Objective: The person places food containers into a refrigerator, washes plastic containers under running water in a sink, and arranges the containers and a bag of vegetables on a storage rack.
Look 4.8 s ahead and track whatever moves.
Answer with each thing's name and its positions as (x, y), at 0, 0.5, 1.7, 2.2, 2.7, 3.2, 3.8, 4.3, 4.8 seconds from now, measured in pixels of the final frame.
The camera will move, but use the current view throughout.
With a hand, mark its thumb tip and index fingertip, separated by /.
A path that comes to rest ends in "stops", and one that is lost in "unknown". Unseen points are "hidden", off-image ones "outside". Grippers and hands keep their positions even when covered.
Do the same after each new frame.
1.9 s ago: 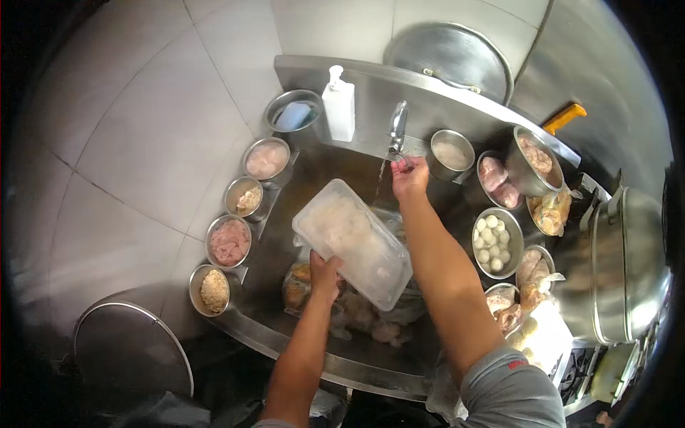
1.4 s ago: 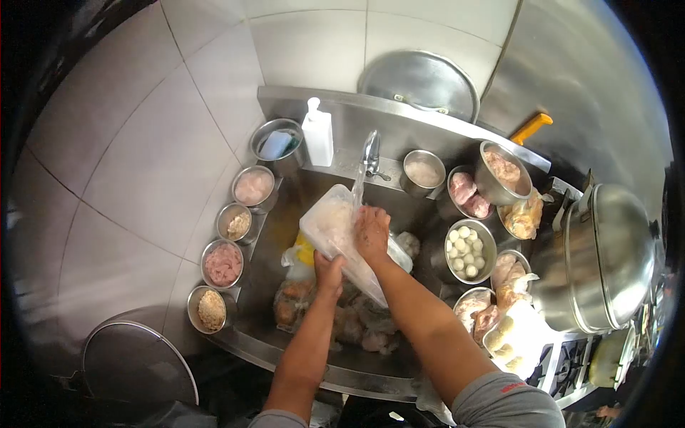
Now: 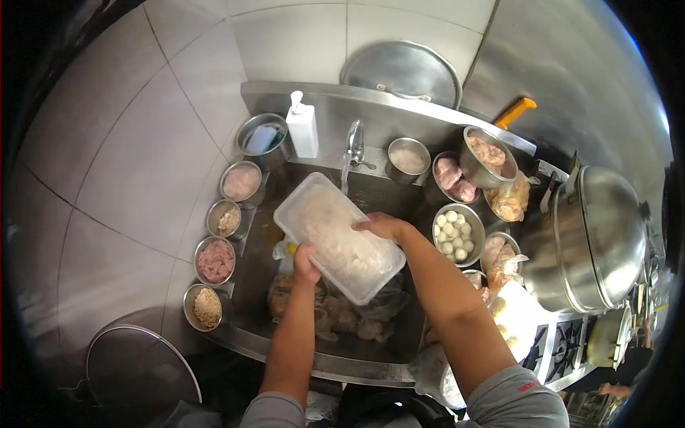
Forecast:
clear lidded food container: (339, 238) (344, 232) (334, 226) (330, 232) (316, 227) (333, 231) (330, 230) (311, 204) (302, 211)
left hand: (311, 241)/(318, 228) (350, 216)/(348, 195) (304, 220)/(291, 220) (317, 232)/(311, 227) (300, 234)/(295, 228) (305, 227)/(318, 223) (315, 230)/(318, 224) (290, 211)/(293, 202) (287, 222)/(291, 212)
right hand: (354, 222)/(365, 217) (358, 222)/(359, 219) (353, 211)/(350, 211) (349, 189)/(356, 199) (347, 227)/(344, 214) (342, 212)/(333, 200) (340, 179)/(320, 198) (336, 180)/(329, 200) (349, 220)/(345, 199)

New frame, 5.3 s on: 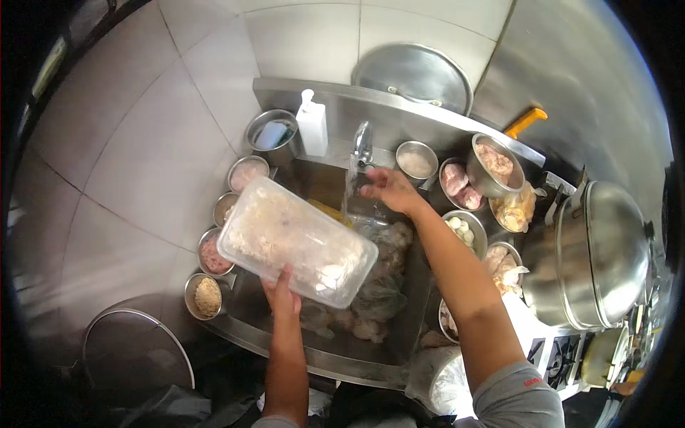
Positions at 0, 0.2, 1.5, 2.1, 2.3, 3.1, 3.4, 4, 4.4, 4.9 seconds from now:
clear lidded food container: (296, 243) (295, 267) outside outside outside hidden hidden outside hidden hidden
left hand: (288, 264)/(268, 249) (292, 288)/(267, 275) outside outside outside unknown
right hand: (364, 197)/(368, 183) (365, 188)/(368, 177) outside outside outside outside outside outside unknown

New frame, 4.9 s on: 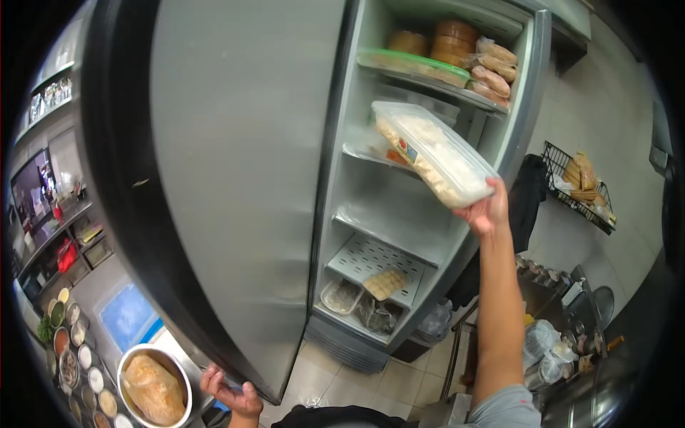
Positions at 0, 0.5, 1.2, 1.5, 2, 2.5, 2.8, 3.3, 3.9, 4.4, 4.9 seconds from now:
clear lidded food container: (433, 153) (410, 137) (403, 140) stops
steel refrigerator door: (219, 182) (198, 178) (213, 223) (213, 223) (213, 223) hidden hidden hidden (270, 204) (303, 268) (410, 231)
empty clear plastic container: (126, 316) (126, 316) (126, 316) (126, 316) (126, 316) (131, 314) (122, 315) (84, 282) (74, 347) (173, 391) (328, 417)
blue plastic lid: (132, 320) (132, 320) (132, 320) (132, 320) (132, 320) (138, 317) (129, 317) (92, 286) (82, 349) (178, 396) (324, 422)
left hand: (248, 383)/(218, 371) (193, 346)/(169, 334) (191, 386)/(177, 388) (177, 417)/(177, 419) (101, 344)/(102, 349) (128, 351)/(129, 351) (117, 351)/(120, 351) (66, 316)/(78, 318) (70, 379)/(67, 366) (132, 420)/(130, 403) (287, 421)/(290, 414)
right hand: (490, 175)/(465, 167) (465, 129)/(453, 143) (450, 191)/(446, 184) (335, 357)/(334, 353) (193, 400)/(193, 387) (157, 292)/(164, 292) (150, 292)/(152, 294) (121, 258)/(122, 259) (160, 304)/(181, 287) (276, 426)/(293, 405) (407, 345)/(441, 321)

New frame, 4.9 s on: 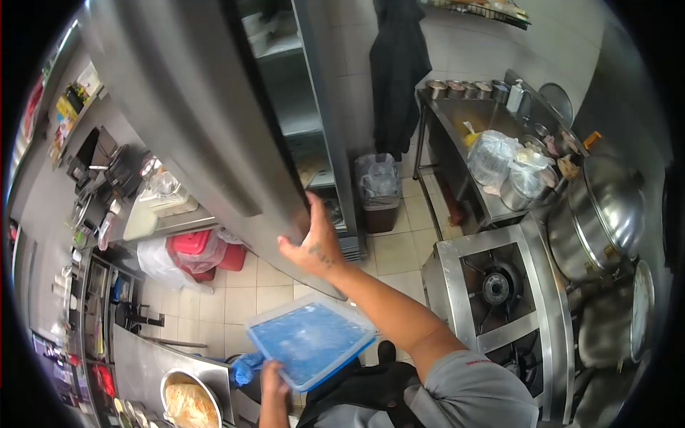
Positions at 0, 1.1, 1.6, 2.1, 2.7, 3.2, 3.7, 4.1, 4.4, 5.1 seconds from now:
steel refrigerator door: (203, 128) (154, 226) (154, 226) hidden hidden hidden hidden hidden hidden hidden
empty clear plastic container: (310, 338) (392, 256) (468, 97) (480, 86) (486, 112) (496, 114) (489, 112) (494, 121) (499, 115) (488, 124)
blue plastic lid: (314, 343) (386, 258) (466, 105) (475, 88) (483, 115) (493, 117) (486, 114) (493, 125) (504, 121) (499, 132)
left hand: (280, 363)/(280, 354) (349, 271)/(352, 251) (417, 96)/(429, 94) (461, 80)/(462, 78) (468, 108)/(471, 106) (476, 110)/(481, 109) (470, 106)/(476, 106) (475, 115)/(477, 117) (499, 117)/(494, 122) (496, 120)/(493, 120)
right hand: (282, 235)/(305, 189) (340, 287)/(350, 260) (545, 190)/(550, 191) (553, 108)/(558, 111) (519, 115)/(516, 119) (508, 122)/(511, 124) (504, 122)/(510, 124) (515, 133)/(513, 139) (512, 119)/(518, 126) (495, 126)/(496, 123)

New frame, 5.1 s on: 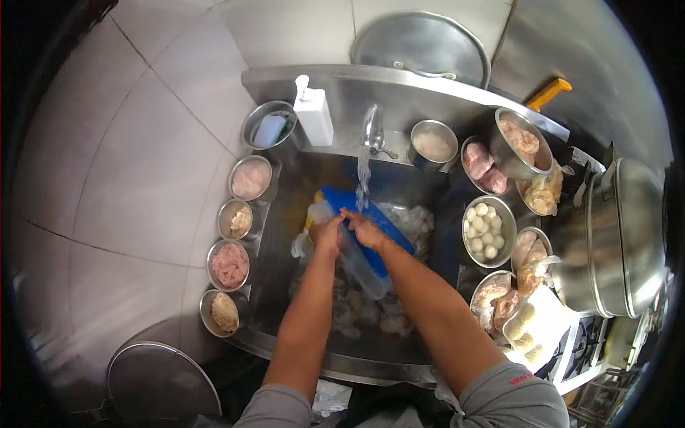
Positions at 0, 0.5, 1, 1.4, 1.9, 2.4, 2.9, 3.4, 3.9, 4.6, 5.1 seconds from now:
empty clear plastic container: (351, 255) (351, 248) (353, 251) (358, 255) (370, 250) (355, 237) (363, 236) (388, 235) (386, 250) (378, 260) (387, 254)
blue plastic lid: (369, 226) (360, 219) (370, 220) (370, 220) (375, 218) (391, 202) (397, 252) (400, 248) (385, 247) (372, 247) (386, 251)
left hand: (340, 212)/(334, 214) (340, 210)/(334, 208) (346, 211)/(340, 211) (349, 212)/(343, 211) (361, 207)/(357, 203) (331, 197)/(331, 195) (379, 178)/(376, 180) (367, 192)/(358, 189) (335, 253)/(347, 255) (336, 236)/(337, 223) (357, 234)/(358, 221)
right hand: (351, 222)/(341, 208) (358, 211)/(352, 211) (361, 226)/(365, 217) (368, 228)/(372, 223) (365, 232)/(381, 219) (402, 240)/(407, 231) (398, 241)/(406, 230) (405, 246)/(421, 230) (426, 247)/(420, 226) (339, 233)/(337, 207) (357, 217)/(355, 195)

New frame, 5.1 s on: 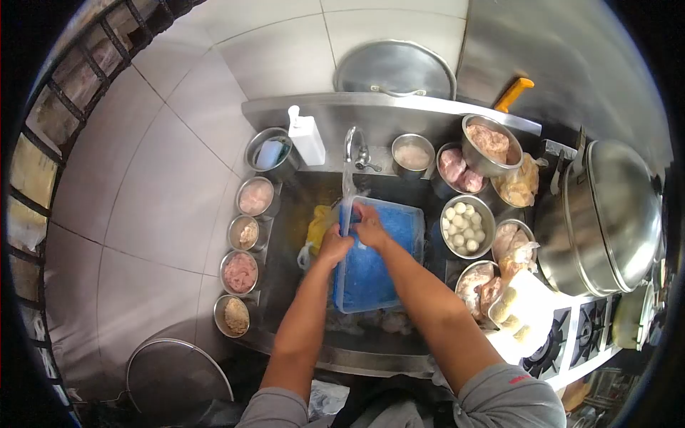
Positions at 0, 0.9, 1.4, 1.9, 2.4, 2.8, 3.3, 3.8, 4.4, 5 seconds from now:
faucet handle: (372, 167) (374, 170) (364, 173) (361, 178) hidden hidden hidden hidden hidden hidden
empty clear plastic container: (378, 255) (336, 255) (312, 256) (302, 259) (316, 280) (368, 392) outside outside outside outside
blue plastic lid: (376, 251) (328, 253) (299, 252) (282, 255) (257, 280) outside hidden outside outside outside
left hand: (349, 238)/(350, 227) (301, 257)/(297, 248) (287, 289)/(277, 279) (284, 309)/(266, 302) (286, 362)/(253, 363) outside outside outside outside unknown
right hand: (349, 224)/(347, 206) (370, 178)/(373, 167) (360, 167)/(360, 179) (330, 282)/(340, 276) (298, 299)/(305, 289) (359, 376)/(361, 360) outside outside outside outside

